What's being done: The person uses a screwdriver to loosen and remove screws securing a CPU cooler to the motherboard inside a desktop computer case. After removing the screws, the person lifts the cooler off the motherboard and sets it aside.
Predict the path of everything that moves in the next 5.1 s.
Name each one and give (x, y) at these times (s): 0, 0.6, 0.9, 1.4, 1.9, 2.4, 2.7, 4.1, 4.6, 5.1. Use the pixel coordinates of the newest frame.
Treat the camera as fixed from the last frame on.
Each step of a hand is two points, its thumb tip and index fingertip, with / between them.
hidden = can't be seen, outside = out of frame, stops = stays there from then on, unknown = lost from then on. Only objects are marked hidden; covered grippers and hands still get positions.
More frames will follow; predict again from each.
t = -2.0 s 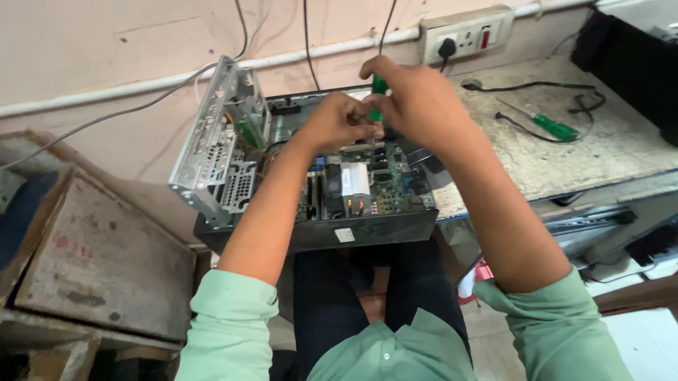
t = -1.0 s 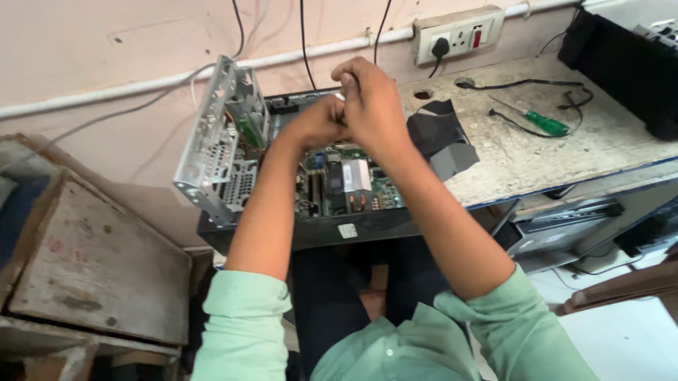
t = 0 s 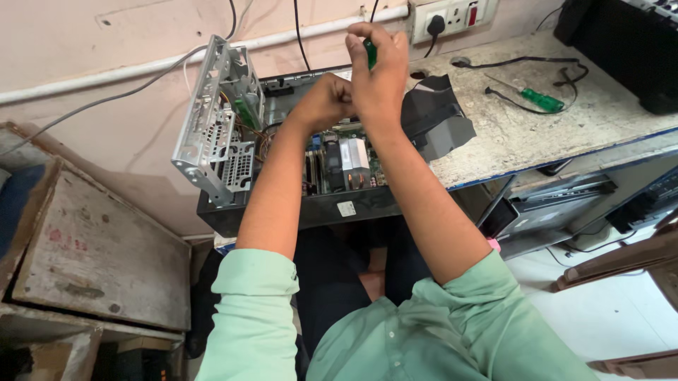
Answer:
long green-handled screwdriver: (370, 57) (368, 59) (368, 60) (367, 61) (370, 55) (366, 59) (354, 73) (329, 85) stops
left hand: (359, 109)/(361, 112) (360, 84)/(363, 70) (365, 91)/(371, 76) (360, 91)/(363, 84) (359, 89)/(363, 55) (357, 92)/(361, 51) (356, 96)/(356, 53) (338, 106)/(341, 90) stops
right hand: (349, 39)/(355, 28) (355, 40)/(355, 30) (357, 38)/(353, 27) (352, 46)/(352, 35) (357, 44)/(357, 32) (348, 47)/(351, 36) (351, 36)/(347, 29) (320, 76)/(313, 53) (323, 75)/(318, 52) (328, 68)/(319, 47)

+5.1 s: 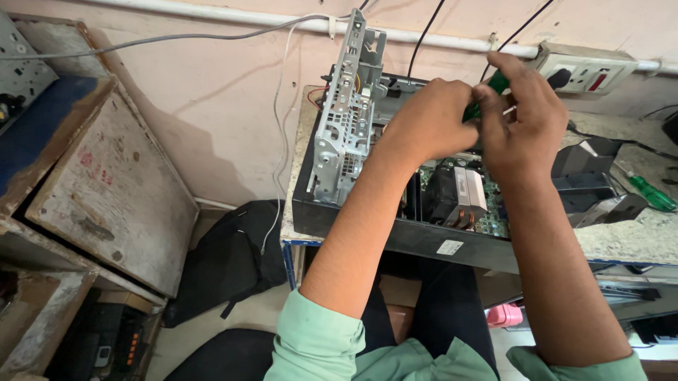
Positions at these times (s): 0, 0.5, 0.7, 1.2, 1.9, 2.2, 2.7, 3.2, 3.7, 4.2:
long green-handled screwdriver: (474, 107) (475, 110) (479, 113) (462, 124) (441, 97) (444, 108) (451, 104) (447, 100) (447, 99) (452, 89)
left hand: (468, 126)/(468, 113) (474, 125)/(468, 112) (460, 128)/(467, 110) (414, 111)/(420, 107) (425, 108)/(423, 98) (438, 109)/(442, 83) (451, 117)/(458, 99) (443, 116)/(451, 90) (436, 111)/(449, 76) (441, 117)/(443, 63)
right hand: (484, 89)/(493, 63) (484, 86)/(495, 64) (486, 79)/(489, 70) (505, 41)/(480, 91) (467, 62)/(469, 45) (460, 68)/(464, 51) (468, 60)/(468, 47) (473, 61)/(472, 38) (469, 66)/(468, 47) (458, 73)/(468, 53)

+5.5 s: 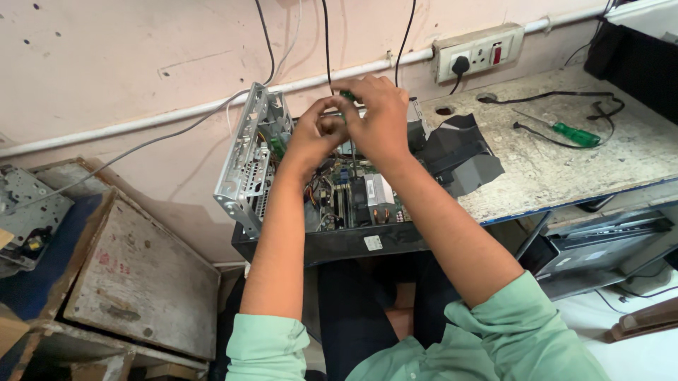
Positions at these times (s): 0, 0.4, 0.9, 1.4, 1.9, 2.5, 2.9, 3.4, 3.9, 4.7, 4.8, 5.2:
long green-handled screwdriver: (349, 106) (336, 114) (350, 135) (350, 160) (350, 185) (346, 176) (360, 174) (349, 169) (347, 172) stops
left hand: (350, 134)/(345, 104) (335, 131)/(332, 117) (347, 173)/(353, 158) (345, 226)/(352, 202) (350, 224)/(357, 205) (355, 206)/(357, 201) (360, 190)/(362, 182) (349, 175)/(354, 165) (358, 183)/(350, 183) (354, 185)/(358, 171) (353, 188)/(348, 173) (356, 189)/(350, 165)
right hand: (338, 102)/(335, 84) (328, 117)/(322, 91) (336, 114)/(331, 79) (340, 202)/(327, 149) (338, 176)/(328, 142) (331, 145)/(320, 139) (356, 128)/(352, 154) (338, 147)/(322, 131) (335, 159)/(331, 140) (347, 150)/(340, 147) (332, 168)/(331, 149) (335, 159)/(329, 141)

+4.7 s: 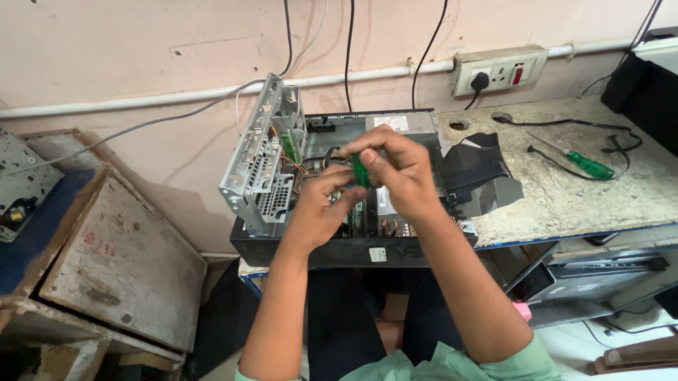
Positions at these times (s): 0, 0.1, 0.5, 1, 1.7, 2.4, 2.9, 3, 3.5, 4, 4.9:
long green-handled screwdriver: (362, 181) (358, 181) (360, 181) (364, 174) (512, 180) (536, 160) (526, 166) (525, 167) (520, 167) (520, 166) (533, 184)
CPU cooler with fan and heatsink: (382, 207) (382, 207) (382, 207) (382, 207) (377, 201) (378, 190) (376, 190) (378, 194) (374, 184) stops
left hand: (364, 193)/(370, 178) (361, 195)/(357, 178) (365, 196)/(361, 171) (370, 199)/(358, 184) (383, 231)/(371, 172) (386, 200)/(371, 160) (386, 198)/(371, 163) (390, 204)/(374, 169) (397, 198)/(361, 154) (387, 192)/(348, 146) (392, 192)/(355, 152)
right hand: (363, 156)/(355, 151) (345, 172)/(347, 153) (350, 164)/(346, 145) (345, 174)/(347, 148) (482, 181)/(494, 166) (547, 178)/(556, 175) (542, 174)/(551, 171) (542, 173)/(551, 171) (540, 175)/(550, 172) (540, 175)/(551, 173) (537, 209)/(541, 202)

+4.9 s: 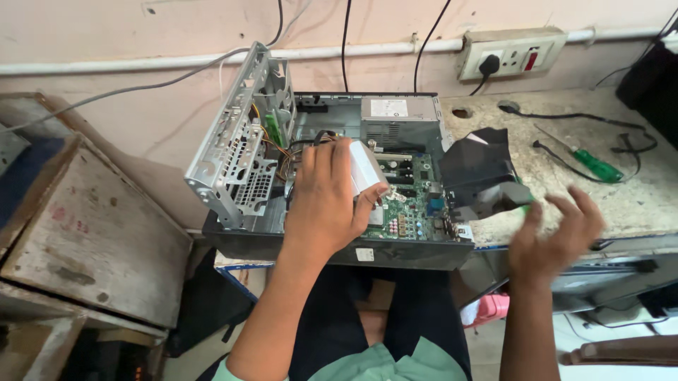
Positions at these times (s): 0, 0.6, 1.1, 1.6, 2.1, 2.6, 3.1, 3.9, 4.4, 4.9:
CPU cooler with fan and heatsink: (361, 173) (353, 170) (351, 172) (352, 168) (351, 166) (353, 166) (357, 167) (339, 156) (350, 176) (349, 187)
left hand: (385, 187)/(347, 140) (378, 182)/(341, 136) (379, 183)/(338, 138) (381, 179)/(339, 137) (381, 174)/(336, 135) (385, 176)/(338, 134) (387, 177)/(341, 137) (347, 157)/(312, 127) (353, 177)/(335, 140) (359, 204)/(321, 144)
right hand: (539, 213)/(545, 206) (362, 232)/(374, 231) (355, 226)/(358, 229) (361, 222)/(375, 220) (368, 221)/(373, 218) (361, 222)/(367, 223) (362, 219)/(379, 220) (374, 187)/(383, 171) (365, 233)/(363, 144) (367, 243)/(318, 148)

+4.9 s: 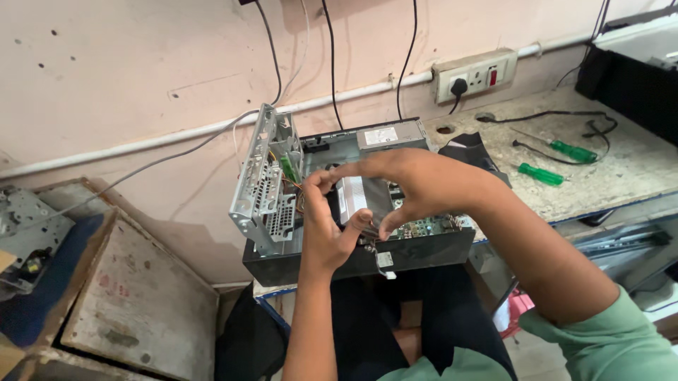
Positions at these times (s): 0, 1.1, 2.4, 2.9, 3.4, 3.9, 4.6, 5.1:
long green-handled screwdriver: (528, 170) (528, 170) (528, 170) (528, 173) (533, 145) (546, 121) (349, 136) (351, 150)
CPU cooler with fan and heatsink: (360, 201) (580, 94) (617, 150) stops
left hand: (371, 213)/(331, 172) (363, 188)/(354, 178) (356, 191)/(338, 182) (357, 187)/(347, 180) (349, 185)/(347, 178) (354, 185)/(347, 177) (348, 183)/(332, 165) (358, 193)/(343, 182)
right hand: (383, 243)/(330, 172) (591, 122)/(647, 81) (603, 180)/(633, 152) (534, 186)/(534, 166) (540, 143)/(551, 134) (564, 121)/(593, 109) (339, 138)/(334, 117) (336, 136)/(336, 116)

